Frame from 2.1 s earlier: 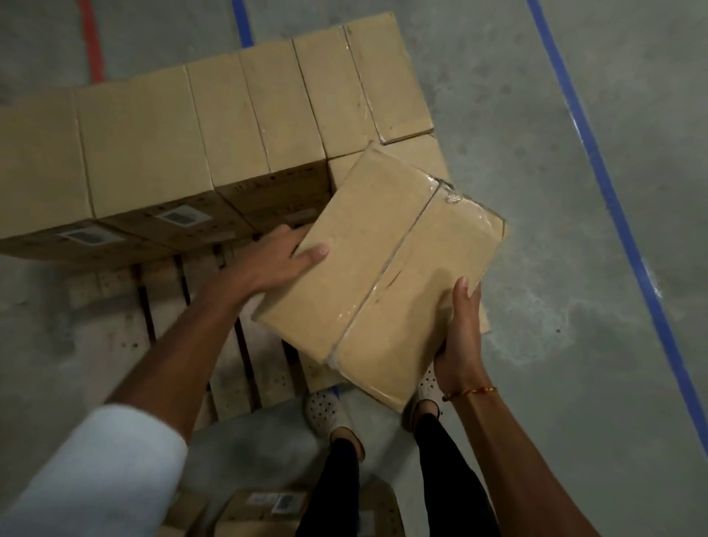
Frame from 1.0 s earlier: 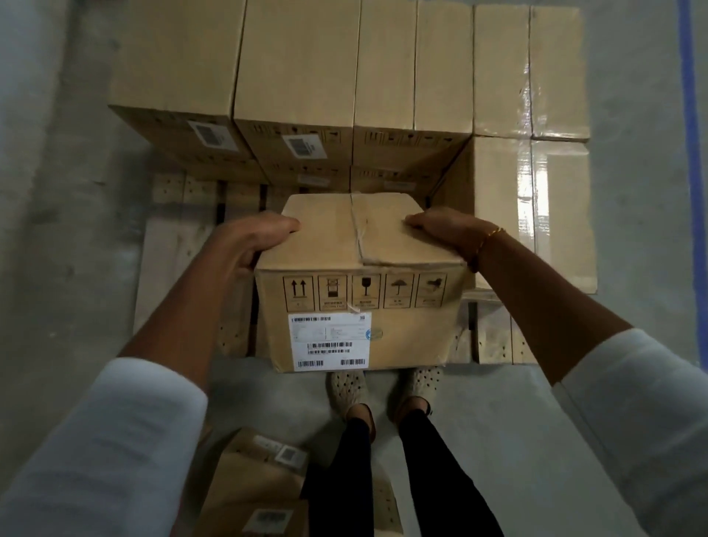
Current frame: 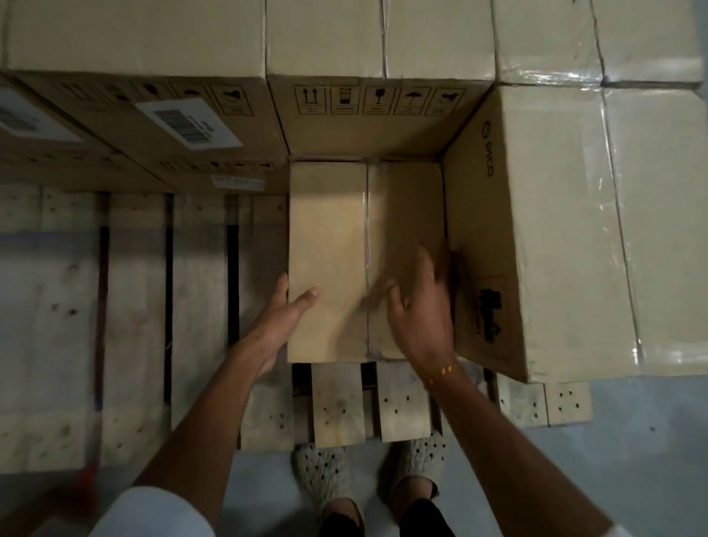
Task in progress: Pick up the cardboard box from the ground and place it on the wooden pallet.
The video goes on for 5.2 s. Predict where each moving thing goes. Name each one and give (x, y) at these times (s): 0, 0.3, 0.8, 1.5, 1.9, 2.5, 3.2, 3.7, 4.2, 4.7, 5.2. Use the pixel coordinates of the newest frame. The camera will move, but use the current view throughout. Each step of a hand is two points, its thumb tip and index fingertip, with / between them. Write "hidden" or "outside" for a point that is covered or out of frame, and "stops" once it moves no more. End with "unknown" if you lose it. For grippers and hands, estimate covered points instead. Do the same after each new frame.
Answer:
left hand: (320, 289)/(292, 277) (320, 298)/(305, 299) (317, 302)/(301, 299) (247, 501)/(258, 472) outside outside outside outside (180, 516)/(193, 530) (98, 402)/(82, 392) outside
right hand: (391, 288)/(409, 260) (409, 355)/(415, 356) (419, 352)/(426, 339) (320, 480)/(314, 475) outside outside outside (147, 500)/(173, 475) (219, 362)/(216, 342) (266, 483)/(282, 460) (220, 372)/(257, 348)

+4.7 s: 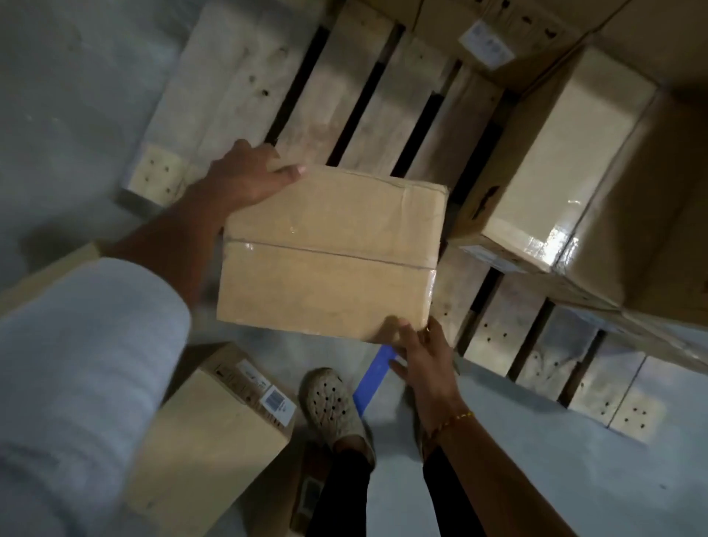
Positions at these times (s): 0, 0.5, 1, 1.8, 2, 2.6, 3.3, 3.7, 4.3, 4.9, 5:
taped brown cardboard box: (332, 252) (338, 209) (356, 201) (364, 181) (424, 108) (442, 108) (439, 110) (452, 142) stops
taped brown cardboard box: (210, 443) (210, 443) (210, 443) (210, 443) (210, 443) (210, 443) (210, 443) (210, 443) (143, 506) outside outside
left hand: (305, 170)/(274, 160) (218, 106)/(226, 96) (282, 62)/(287, 59) (324, 34)/(325, 104) (363, 28)/(361, 62) (356, 151)/(352, 121) (372, 144)/(361, 108) (280, 274)/(281, 273) (232, 461)/(261, 455) outside outside
right hand: (405, 320)/(412, 314) (439, 199)/(456, 203) (509, 204)/(456, 208) (511, 119)/(483, 176) (542, 114)/(510, 157) (466, 217)/(497, 194) (466, 234)/(497, 177) (322, 267)/(320, 249) (190, 396)/(180, 362) outside/(27, 467) outside

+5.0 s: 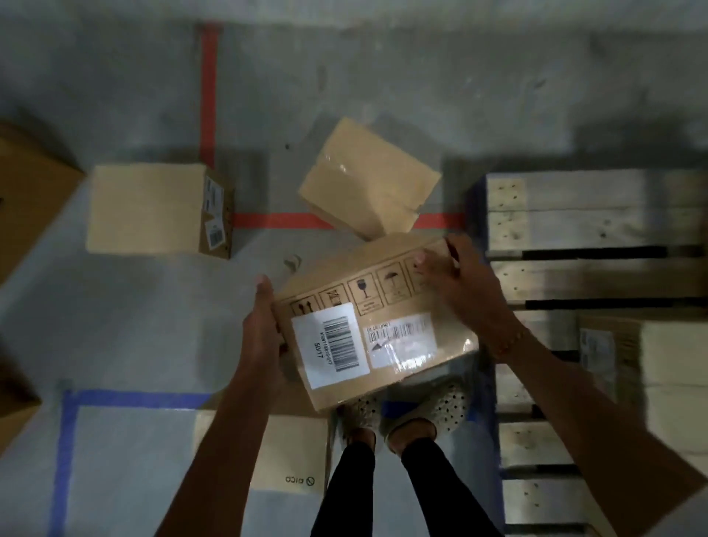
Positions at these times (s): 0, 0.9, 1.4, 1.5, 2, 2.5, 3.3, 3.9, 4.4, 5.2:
taped brown cardboard box: (374, 321) hidden hidden hidden hidden hidden hidden hidden hidden outside

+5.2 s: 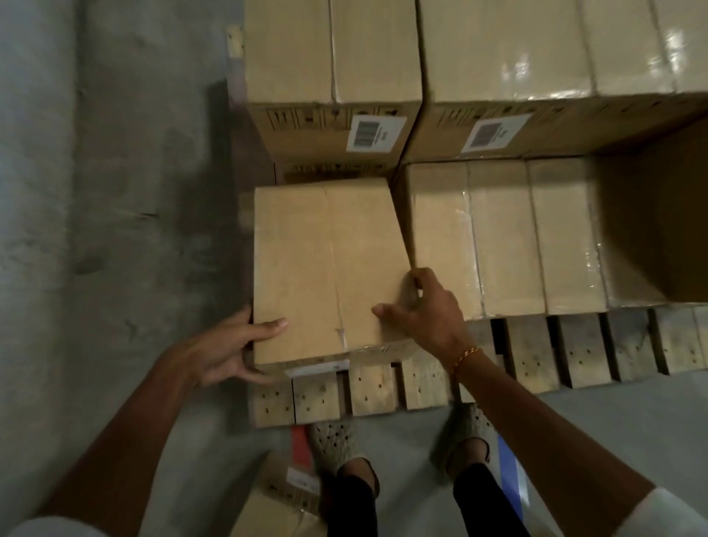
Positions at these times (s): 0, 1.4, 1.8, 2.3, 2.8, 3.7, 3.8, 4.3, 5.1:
taped brown cardboard box: (332, 275) (336, 244) (335, 212) (348, 185) stops
taped brown cardboard box: (282, 500) (282, 500) (282, 500) (282, 500) (272, 532) (320, 467) (311, 441) (283, 384) (331, 265)
left hand: (293, 336)/(288, 310) (306, 295)/(294, 292) (306, 365)/(298, 360) outside outside outside outside outside (356, 329)/(357, 332)
right hand: (372, 307)/(404, 277) (408, 331)/(403, 270) (387, 339)/(377, 305) (308, 522)/(298, 503) (266, 511)/(254, 488) (313, 498)/(331, 456) (343, 469)/(356, 437) (437, 326)/(431, 325) (454, 232)/(451, 221)

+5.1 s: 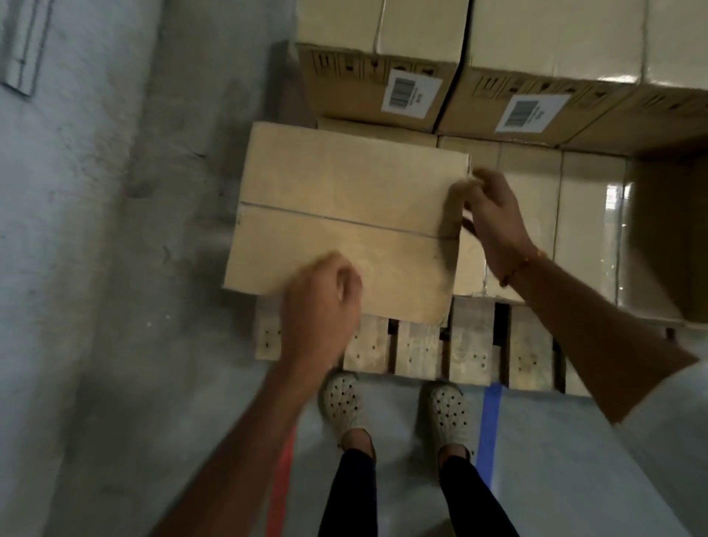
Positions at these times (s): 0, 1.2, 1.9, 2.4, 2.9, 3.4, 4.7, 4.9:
taped brown cardboard box: (348, 221) (410, 233) (454, 241) (456, 274) (426, 319) (370, 197) (362, 171) (362, 170)
left hand: (348, 253)/(349, 258) (331, 275)/(321, 273) (370, 163)/(371, 221) (340, 160)/(375, 231) (331, 388)/(323, 350) (284, 295)/(279, 257) (276, 253)/(272, 216) (286, 236)/(281, 216)
right hand: (460, 193)/(462, 186) (472, 288)/(472, 279) (635, 162)/(591, 170) (672, 205)/(599, 222) (579, 392)/(578, 331) (431, 307)/(446, 260) (425, 270)/(443, 226) (426, 269)/(443, 225)

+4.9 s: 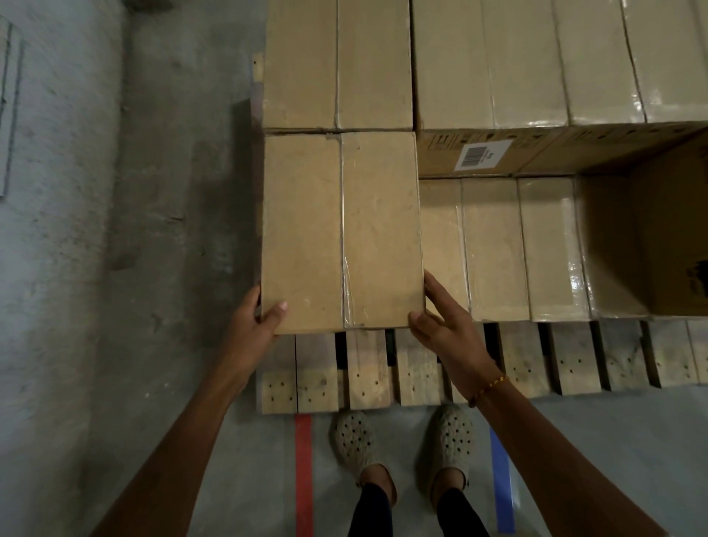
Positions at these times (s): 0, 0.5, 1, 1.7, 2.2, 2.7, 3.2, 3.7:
taped brown cardboard box: (342, 233) (354, 225) stops
left hand: (281, 305)/(273, 284) (310, 303)/(301, 273) (485, 510)/(477, 494) outside outside unknown
right hand: (415, 317)/(424, 273) (430, 322)/(429, 293) outside outside outside unknown

